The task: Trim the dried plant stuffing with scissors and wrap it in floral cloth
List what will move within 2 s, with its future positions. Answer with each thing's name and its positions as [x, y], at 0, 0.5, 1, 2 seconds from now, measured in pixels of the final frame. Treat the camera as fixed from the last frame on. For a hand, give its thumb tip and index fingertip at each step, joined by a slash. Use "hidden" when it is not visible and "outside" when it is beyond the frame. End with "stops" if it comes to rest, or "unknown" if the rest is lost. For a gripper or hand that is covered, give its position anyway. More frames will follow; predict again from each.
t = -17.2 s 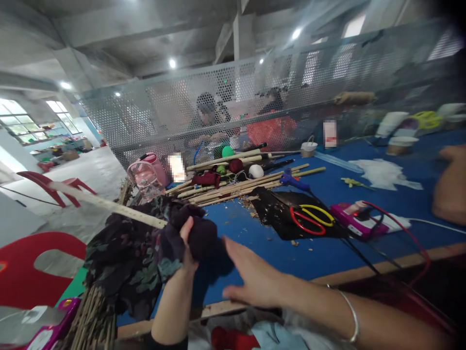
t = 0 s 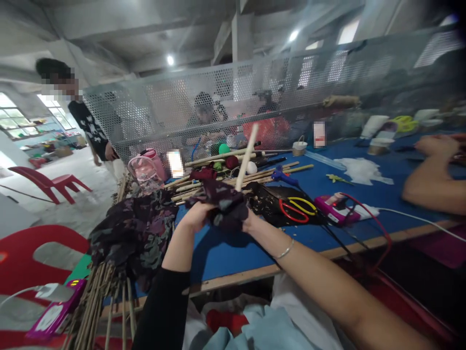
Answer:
stick with floral cloth-wrapped ball head: [229, 206] [230, 199] [242, 185] [224, 200]
left hand: [218, 199]/[220, 197] [226, 204]/[226, 198] [230, 188]/[226, 185] [236, 233]/[234, 225]

